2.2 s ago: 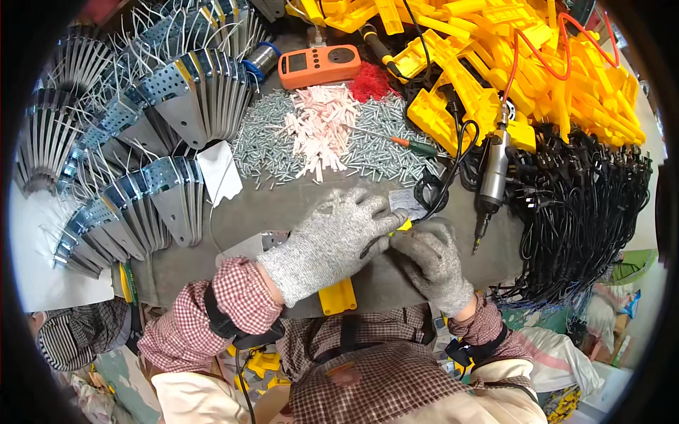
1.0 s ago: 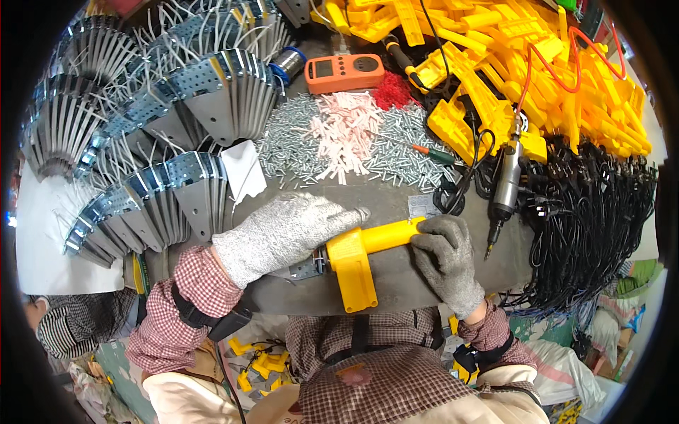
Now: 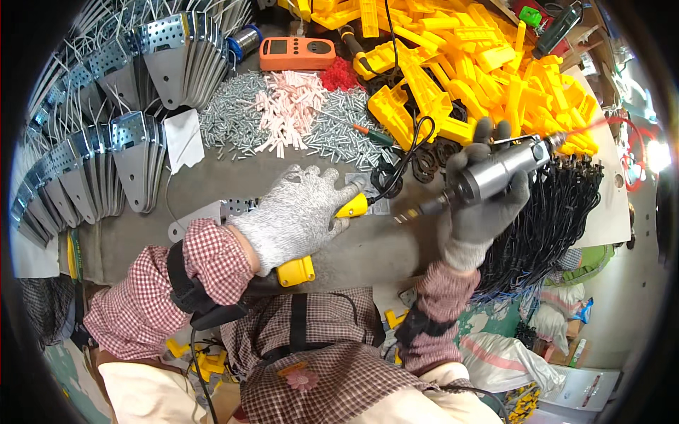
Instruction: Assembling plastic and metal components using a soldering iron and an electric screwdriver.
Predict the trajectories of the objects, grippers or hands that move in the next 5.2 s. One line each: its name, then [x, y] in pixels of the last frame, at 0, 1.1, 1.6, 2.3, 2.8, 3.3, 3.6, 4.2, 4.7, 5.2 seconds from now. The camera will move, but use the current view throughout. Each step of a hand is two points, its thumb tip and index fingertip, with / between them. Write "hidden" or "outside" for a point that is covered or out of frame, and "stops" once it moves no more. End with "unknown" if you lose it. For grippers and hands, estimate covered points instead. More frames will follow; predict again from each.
yellow-handled welding tool with metal plate and cord: [295, 269] [299, 287] [301, 291] [266, 208] [271, 211] [309, 229] [297, 241] [292, 258] [307, 281] [261, 252]
silver electric screwdriver: [496, 172] [444, 146] [418, 155] [354, 375] [371, 365] [372, 192] [382, 159] [448, 183] [449, 190] [450, 197]
left hand: [347, 224]/[359, 185] [346, 230]/[355, 187] [345, 234]/[344, 195] [349, 220]/[336, 206] [357, 222]/[343, 206] [307, 222]/[302, 189] [283, 231]/[289, 194] [282, 264]/[284, 222] [342, 238]/[343, 202] [242, 256]/[253, 276]
right hand: [526, 181]/[509, 133] [477, 185]/[448, 121] [428, 184]/[407, 148] [349, 417]/[311, 356] [343, 421]/[292, 357] [312, 239]/[289, 157] [279, 205]/[260, 146] [458, 168]/[475, 150] [428, 98]/[439, 81] [369, 167]/[367, 152]

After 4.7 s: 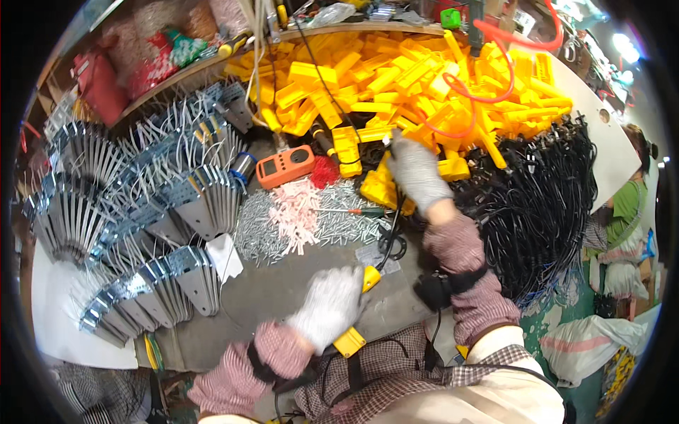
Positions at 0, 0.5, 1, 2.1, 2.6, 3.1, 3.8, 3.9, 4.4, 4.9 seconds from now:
yellow-handled welding tool with metal plate and cord: [348, 339] [304, 327] [304, 329] [306, 336] [317, 333] [317, 330] [320, 313] [319, 314] stops
silver electric screwdriver: [442, 227] [445, 232] [445, 232] [445, 232] [445, 232] [445, 232] [425, 232] [404, 246] [392, 262] [389, 266]
left hand: [364, 300]/[356, 271] [287, 332]/[301, 345] [321, 253]/[323, 242] [323, 316]/[327, 311] [337, 345]/[325, 310] [333, 340]/[321, 309] [329, 321]/[313, 301] [329, 322]/[313, 301] [326, 326]/[313, 302] [332, 328]/[315, 301]
right hand: [394, 157]/[397, 136] [364, 240]/[359, 228] [367, 237]/[359, 226] [354, 335]/[348, 324] [343, 335]/[338, 326] [340, 340]/[327, 324] [430, 226]/[417, 207] [417, 225]/[401, 211] [399, 242]/[390, 229] [397, 243]/[390, 238]

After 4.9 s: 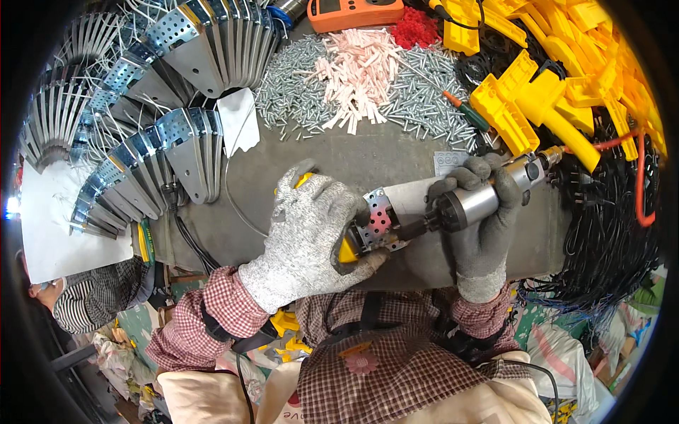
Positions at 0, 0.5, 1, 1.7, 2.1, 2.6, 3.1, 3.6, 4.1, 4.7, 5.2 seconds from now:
yellow-handled welding tool with metal plate and cord: [355, 235] [358, 230] [380, 230] [373, 227] [333, 234] [327, 244] [331, 252] [330, 251] [327, 248] [325, 253] [331, 252]
silver electric screwdriver: [480, 198] [485, 188] [478, 179] [472, 173] [484, 181] [475, 191] [462, 176] [457, 172] [476, 208] [469, 203] [473, 175]
left hand: [371, 256]/[359, 213] [369, 242]/[358, 210] [353, 229]/[356, 207] [369, 242]/[368, 193] [337, 271]/[324, 214] [301, 279]/[275, 245] [295, 282]/[276, 247] stops
right hand: [506, 174]/[497, 161] [512, 160]/[499, 124] [515, 170]/[500, 127] [513, 162]/[494, 138] [547, 181]/[530, 126] [504, 170]/[486, 136] [494, 157]/[478, 129] [484, 153]/[471, 130] [512, 193]/[501, 157] [494, 182]/[473, 158] [508, 160]/[487, 118]

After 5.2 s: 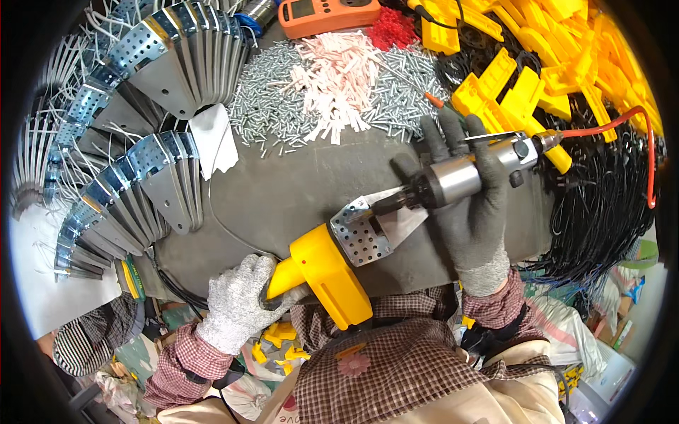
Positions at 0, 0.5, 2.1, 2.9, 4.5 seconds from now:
yellow-handled welding tool with metal plate and cord: [324, 263] [330, 269] [358, 220] [329, 198] [338, 207]
silver electric screwdriver: [464, 176] [451, 179] hidden hidden [518, 168]
left hand: [293, 294]/[270, 266] [299, 300]/[273, 268] [403, 151]/[356, 114] [263, 162]/[242, 149] [275, 179]/[239, 137]
right hand: [498, 160]/[473, 118] [487, 163]/[467, 127] outside outside [297, 120]/[298, 97]

